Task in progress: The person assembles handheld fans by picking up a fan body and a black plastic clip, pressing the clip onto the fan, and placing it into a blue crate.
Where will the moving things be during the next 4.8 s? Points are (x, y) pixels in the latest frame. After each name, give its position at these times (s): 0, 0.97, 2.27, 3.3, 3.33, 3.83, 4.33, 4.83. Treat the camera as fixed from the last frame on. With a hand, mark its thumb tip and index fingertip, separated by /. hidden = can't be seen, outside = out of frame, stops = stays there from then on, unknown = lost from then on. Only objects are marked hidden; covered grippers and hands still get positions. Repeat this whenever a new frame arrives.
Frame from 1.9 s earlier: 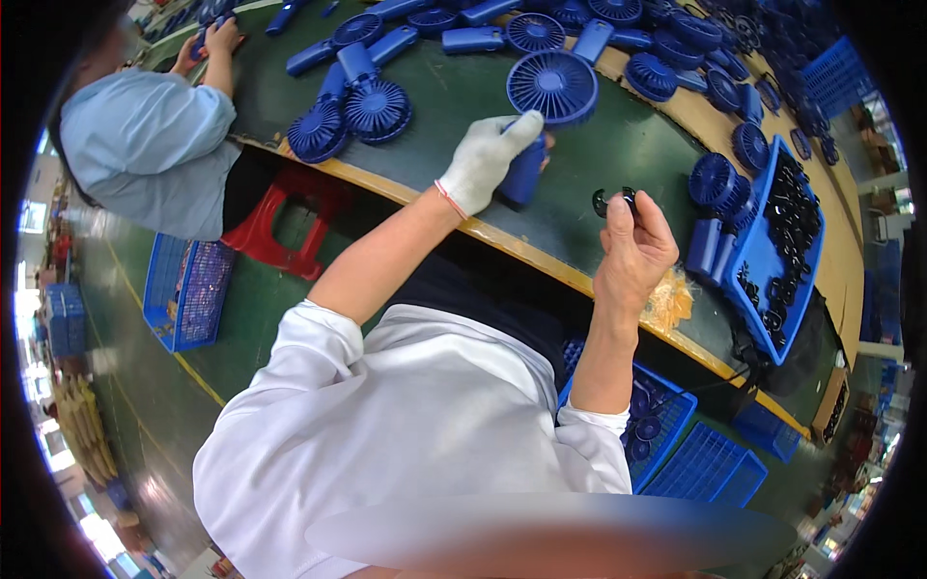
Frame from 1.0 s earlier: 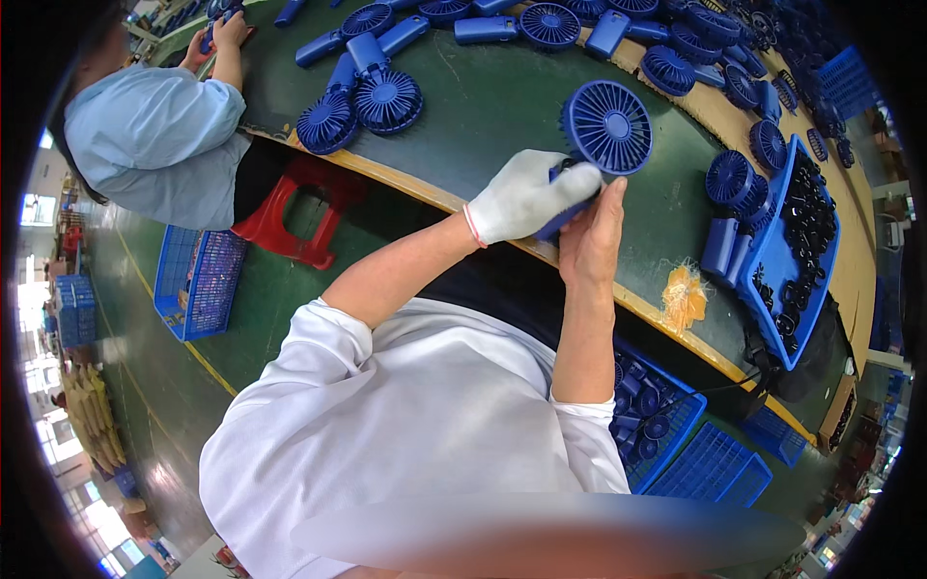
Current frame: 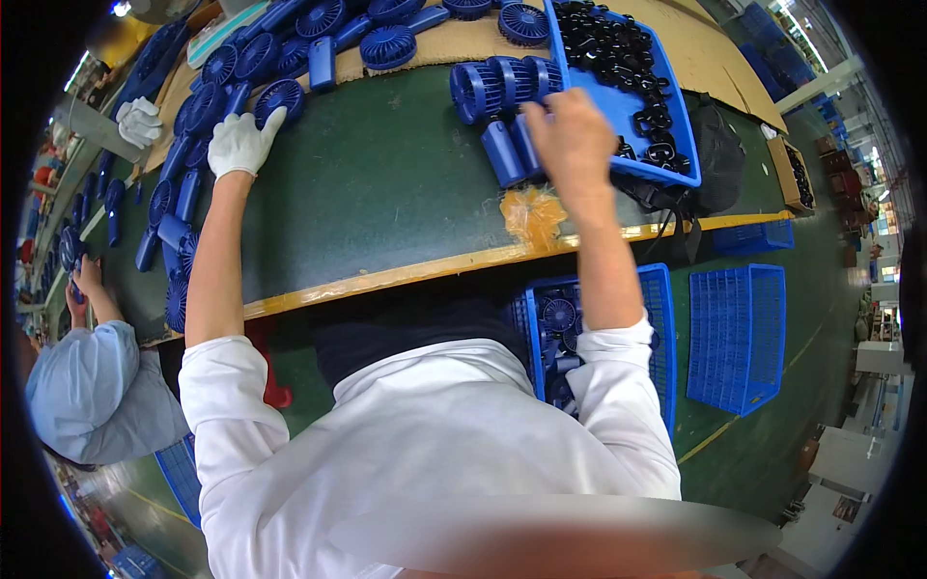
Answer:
blue handheld fan: (271, 110) (313, 148) (347, 179) (449, 112) stops
blue handheld fan: hidden hidden hidden (359, 180) (358, 182) (365, 238) (364, 219) (354, 211)
black plastic clip: hidden (499, 117) (339, 201) (458, 121) (458, 121) (458, 121) (458, 121) hidden
black plastic clip: hidden hidden hidden hidden hidden (633, 120) (657, 108) (611, 102)
left hand: (281, 113)/(246, 125) (344, 166)/(320, 185) (324, 194)/(371, 204) (358, 179)/(355, 148) (356, 176)/(352, 151) (363, 265)/(337, 218) (353, 248)/(330, 217) (340, 233)/(315, 221)
right hand: (527, 106)/(548, 111) (512, 116)/(511, 100) (347, 196)/(350, 192) (635, 119)/(652, 118) (642, 127)/(656, 125) (632, 123)/(642, 104) (643, 113)/(662, 100) (590, 104)/(602, 102)

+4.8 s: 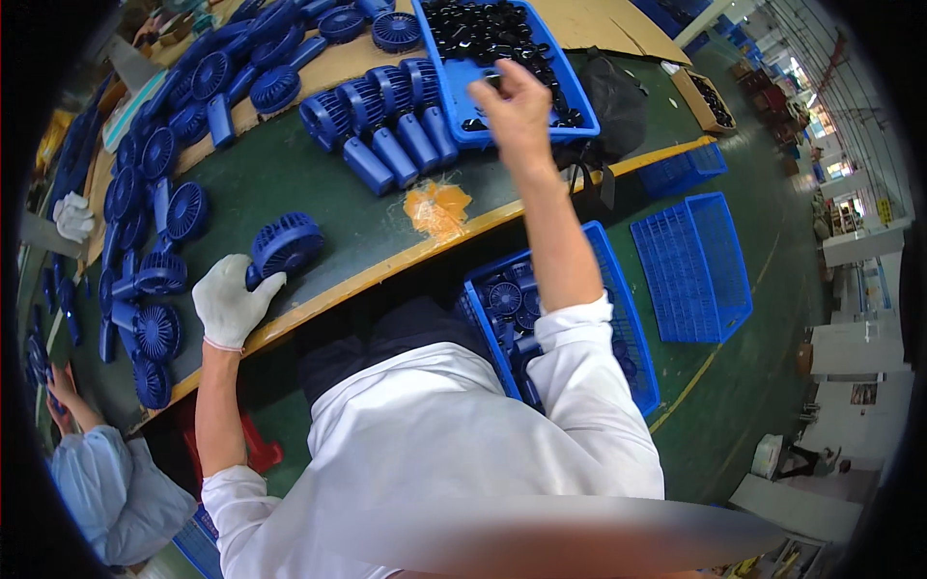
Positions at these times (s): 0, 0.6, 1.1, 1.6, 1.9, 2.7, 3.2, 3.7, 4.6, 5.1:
blue handheld fan: (374, 127) (374, 127) (374, 127) (374, 127) (374, 127) (412, 202) (552, 322) hidden hidden hidden
blue handheld fan: (342, 138) (342, 138) (342, 138) (342, 138) (342, 138) (377, 221) (547, 330) hidden hidden hidden
blue handheld fan: (278, 250) (238, 211) (270, 203) (290, 196) (303, 171) (360, 270) (540, 341) hidden hidden hidden
blue handheld fan: (152, 275) (152, 275) (152, 275) (152, 275) (152, 275) (152, 275) (152, 275) (152, 275) (302, 224) (325, 228)
black plastic clip: (491, 80) (275, 254) (273, 245) hidden hidden (393, 288) hidden hidden hidden hidden
left hand: (271, 274)/(246, 269) (258, 249)/(273, 241) (286, 237)/(288, 240) (251, 223)/(304, 240) (277, 217)/(300, 209) (248, 230)/(261, 213) (254, 228)/(262, 212) (298, 243)/(292, 227) (298, 253)/(272, 229) (318, 255)/(290, 246)
right hand: (470, 87)/(483, 82) (279, 260)/(278, 245) (301, 201)/(279, 222) (275, 222)/(276, 225) (298, 209)/(309, 186) (392, 294)/(402, 278) (519, 346)/(528, 352) (529, 378)/(534, 380) (530, 104)/(538, 94) (424, 103)/(422, 86)

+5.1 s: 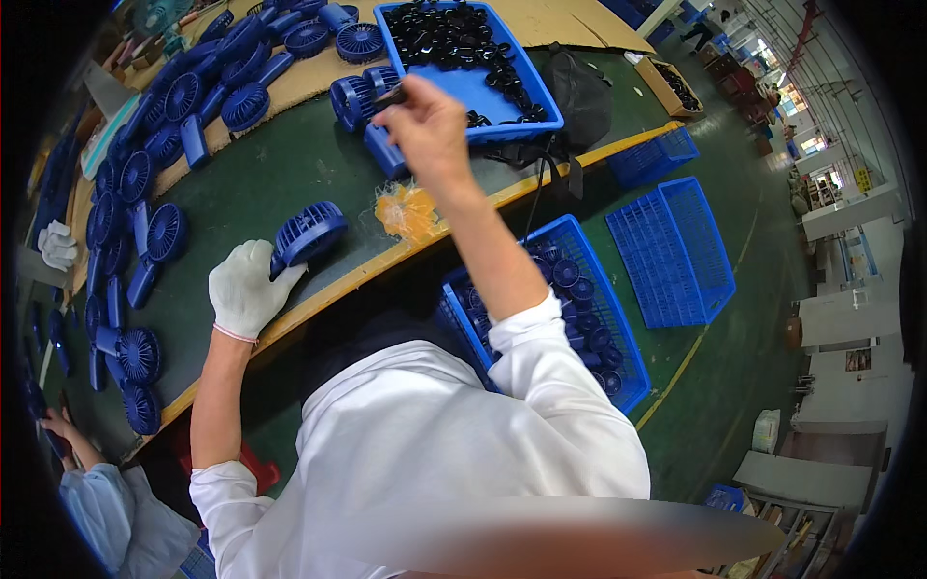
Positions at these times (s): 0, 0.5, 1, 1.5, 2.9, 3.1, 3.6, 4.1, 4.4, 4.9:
blue handheld fan: (300, 240) (209, 240) (273, 213) (266, 229) (319, 122) (325, 119) (338, 130) stops
blue handheld fan: hidden hidden hidden hidden (161, 208) (160, 208) (216, 253) (246, 249) (245, 251) (182, 251)
black plastic clip: (388, 97) (289, 244) (282, 253) (272, 237) hidden hidden hidden hidden hidden hidden
black plastic clip: hidden hidden hidden hidden hidden hidden hidden (496, 70) (450, 66) (254, 256)
left hand: (294, 266)/(267, 259) (219, 260)/(240, 242) (302, 252)/(286, 252) (245, 236)/(291, 257) (181, 257)/(157, 249) (166, 254)/(147, 248) (219, 274)/(192, 269) (248, 274)/(220, 262) (243, 276)/(219, 268) (197, 267)/(207, 248)
right hand: (388, 110)/(384, 94) (283, 260)/(285, 240) (308, 238)/(301, 257) (284, 207)/(274, 243) (314, 149)/(342, 144) (319, 140)/(350, 135) (470, 88)/(481, 86) (490, 73)/(499, 58) (436, 72)/(447, 54) (251, 275)/(249, 258)

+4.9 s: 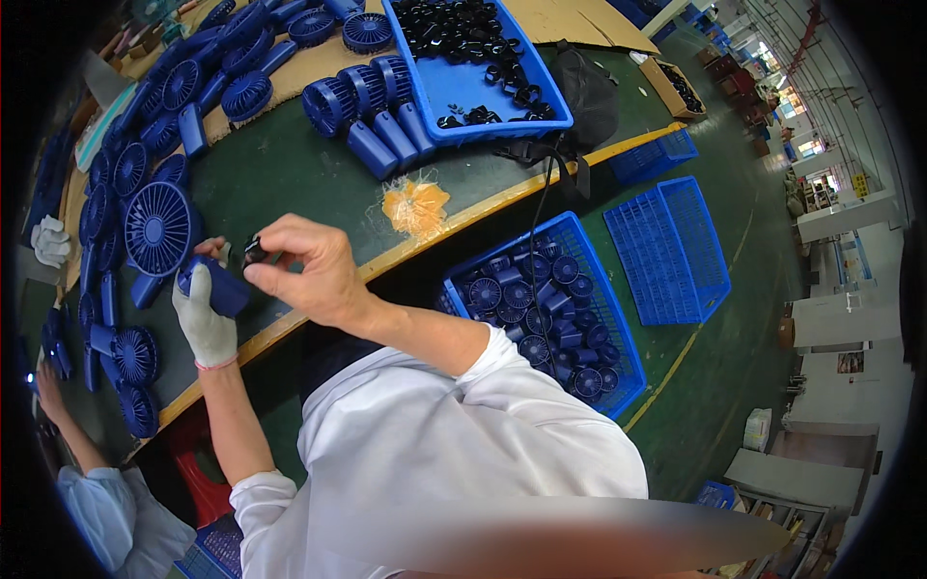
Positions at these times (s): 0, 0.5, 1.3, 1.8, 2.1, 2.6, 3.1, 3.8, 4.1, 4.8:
blue handheld fan: (178, 248) (209, 260) (240, 238) (259, 226) (269, 218) (267, 212) (281, 218) (344, 210) (365, 199) (316, 135)
black plastic clip: (256, 253) (237, 292) (244, 273) (253, 250) (261, 248) (259, 241) (275, 242) (326, 230) hidden hidden
left hand: (194, 264)/(205, 244) (237, 294)/(237, 278) (247, 257)/(273, 270) (228, 248)/(279, 262) (286, 269)/(288, 256) (303, 272)/(290, 257) (308, 279)/(306, 267) (308, 256)/(296, 239) (320, 242)/(319, 226) (174, 254)/(151, 246)
right hand: (254, 274)/(252, 255) (243, 305)/(249, 302) (271, 231)/(258, 262) (248, 244)/(257, 253) (259, 245)/(257, 250) (259, 236)/(272, 254) (276, 239)/(285, 264) (320, 254)/(276, 204) (330, 218)/(306, 210) (334, 166)/(358, 138)

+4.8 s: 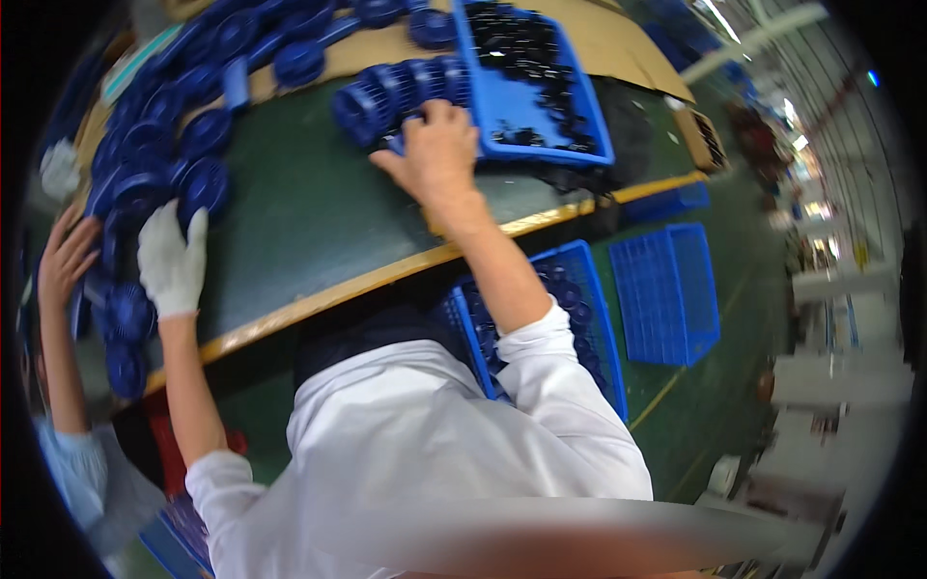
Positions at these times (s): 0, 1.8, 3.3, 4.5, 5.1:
blue handheld fan: (198, 194) (255, 191) (297, 184) (273, 160) (294, 158)
black plastic clip: hidden hidden (433, 124) (295, 198) (293, 194)
left hand: (194, 213)/(169, 199) (265, 215)/(234, 203) (290, 207)/(269, 214) (263, 187)/(285, 210) (311, 202)/(291, 214)
right hand: (378, 157)/(408, 134) (498, 400)/(498, 407) (428, 123)/(428, 119) (292, 204)/(296, 203) (323, 150)/(297, 156)

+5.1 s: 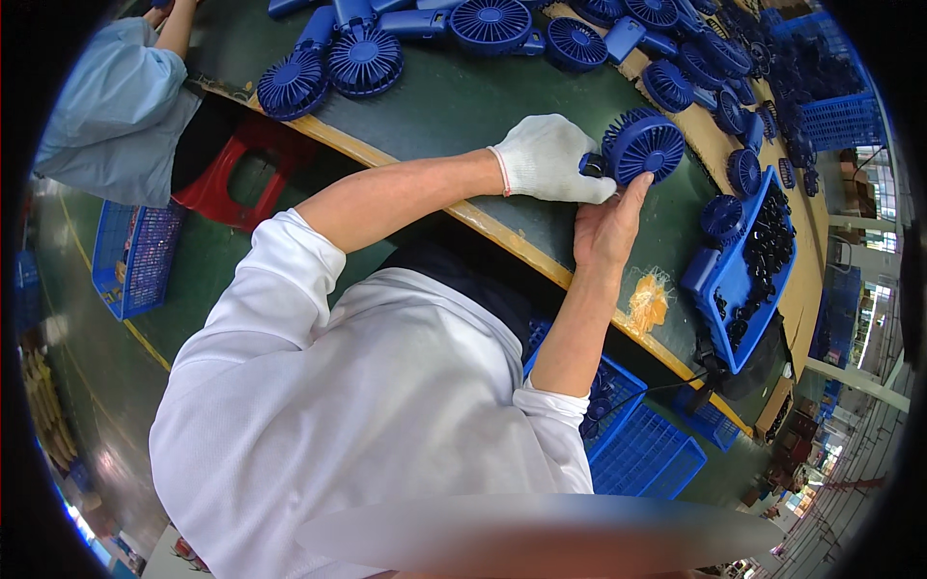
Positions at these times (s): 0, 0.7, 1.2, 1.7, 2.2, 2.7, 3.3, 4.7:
blue handheld fan: (629, 153) (653, 187) (707, 226) (701, 237) stops
blue handheld fan: hidden hidden (493, 72) (486, 84) (535, 168) (527, 182) (529, 94) (629, 216)
black plastic clip: (592, 165) (623, 184) hidden hidden hidden hidden hidden hidden
black plastic clip: hidden hidden hidden hidden (761, 300) (678, 262) (611, 212) (603, 218)
left hand: (603, 190)/(570, 171) (623, 157)/(611, 208) (507, 96)/(509, 55) (501, 59)/(506, 53) (545, 149)/(552, 123) (503, 183)/(504, 152) (530, 125)/(524, 128) (601, 191)/(589, 247)
right hand: (649, 175)/(618, 146) (628, 178)/(615, 179) (688, 228)/(692, 236) (733, 284)/(738, 290) (748, 298)/(762, 295) (669, 271)/(699, 261) (598, 228)/(617, 212) (623, 215)/(594, 216)

